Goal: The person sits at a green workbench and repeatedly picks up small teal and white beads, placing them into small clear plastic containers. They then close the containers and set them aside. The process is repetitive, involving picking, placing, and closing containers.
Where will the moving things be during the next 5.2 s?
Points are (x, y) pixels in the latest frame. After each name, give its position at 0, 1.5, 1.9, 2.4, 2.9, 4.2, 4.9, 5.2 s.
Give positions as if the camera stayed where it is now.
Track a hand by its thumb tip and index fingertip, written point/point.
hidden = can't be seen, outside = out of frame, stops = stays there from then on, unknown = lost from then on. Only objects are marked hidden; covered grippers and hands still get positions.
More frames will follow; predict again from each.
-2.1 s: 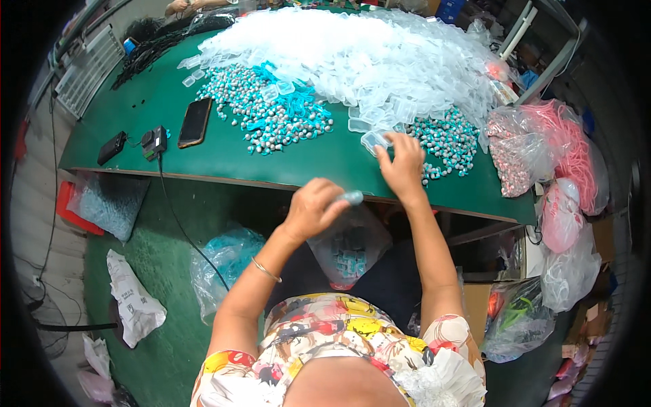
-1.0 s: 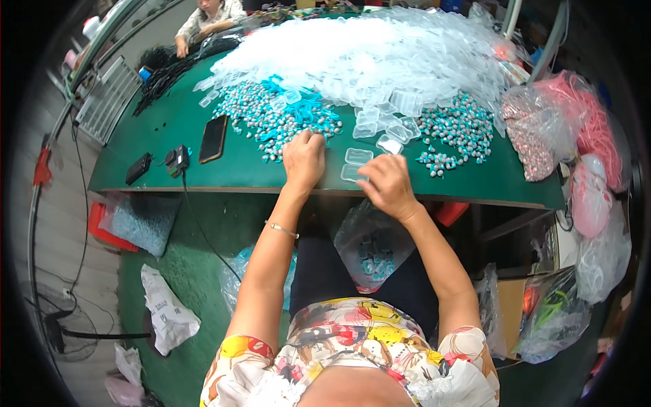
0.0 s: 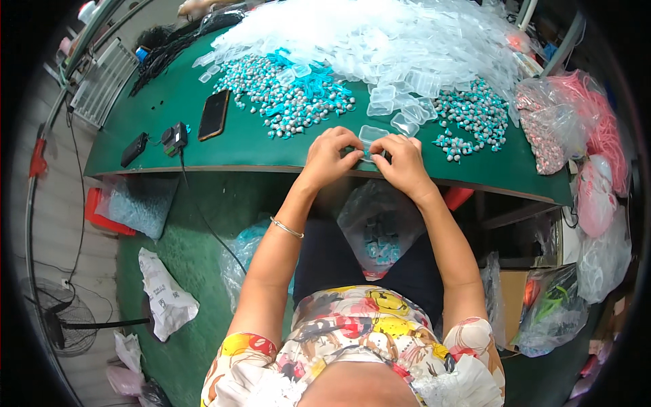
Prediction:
clear hinged plastic container: hidden hidden hidden hidden (400, 122) (364, 138) (367, 148) (367, 148)
teal and white bead: hidden hidden hidden hidden hidden hidden (434, 144) (421, 147)
left hand: (359, 154)/(358, 147) (368, 165)/(362, 141) (366, 164)/(361, 140) (367, 164)/(362, 141) (369, 157)/(365, 140) (339, 121)/(333, 116) (336, 130)/(335, 129) (343, 135)/(343, 129)
right hand: (375, 158)/(375, 154) (383, 152)/(383, 146) (382, 149)/(377, 146) (379, 130)/(378, 121) (380, 160)/(379, 144) (382, 142)/(373, 131) (439, 147)/(440, 141) (435, 146)/(432, 141)

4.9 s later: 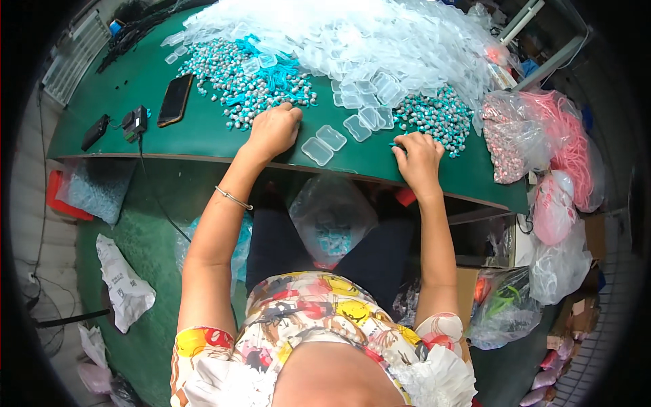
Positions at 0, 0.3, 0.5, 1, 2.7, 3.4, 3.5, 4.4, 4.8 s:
small teal cord bundle: hidden hidden hidden hidden (299, 97) (323, 108) (323, 108) (325, 108) (327, 96)
teal and white bead: (393, 146) (378, 148) (368, 149) (324, 155) (329, 151) stops
left hand: (295, 123)/(294, 122) (302, 129)/(302, 123) (310, 142)/(313, 135) (313, 151)/(314, 146) (321, 157)/(317, 137) stops
right hand: (397, 149)/(398, 142) (393, 147)/(391, 142) (370, 153)/(369, 148) (328, 157)/(329, 155) (307, 99)/(306, 98) (335, 105)/(332, 100) (336, 108)/(332, 101) (333, 107)/(327, 98) (329, 99)/(329, 95)

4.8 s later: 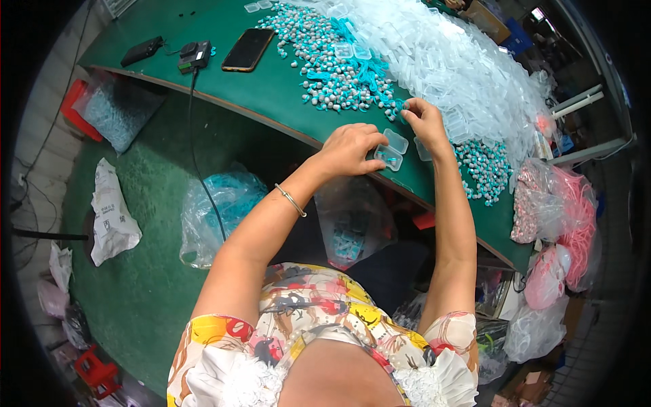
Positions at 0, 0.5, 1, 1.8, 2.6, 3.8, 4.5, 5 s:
clear hinged plastic container: (391, 151) (390, 151) (388, 149) (390, 151) (390, 150) (385, 157) (382, 169) (387, 177)
small teal cord bundle: (400, 108) (412, 125) (385, 150) (389, 153) (387, 153) (384, 158) (382, 169) hidden
left hand: (382, 165)/(384, 145) (381, 164)/(383, 144) (380, 164)/(382, 143) (379, 165)/(381, 144) (380, 165)/(384, 141) (365, 173)/(375, 154) (373, 176)/(376, 158) (381, 174)/(380, 169)
right hand: (401, 111)/(402, 108) (410, 127)/(409, 124) (392, 156)/(396, 148) (404, 160)/(406, 154) (400, 146)/(406, 137) (389, 171)/(395, 159) (383, 177)/(389, 165) (388, 180)/(392, 171)

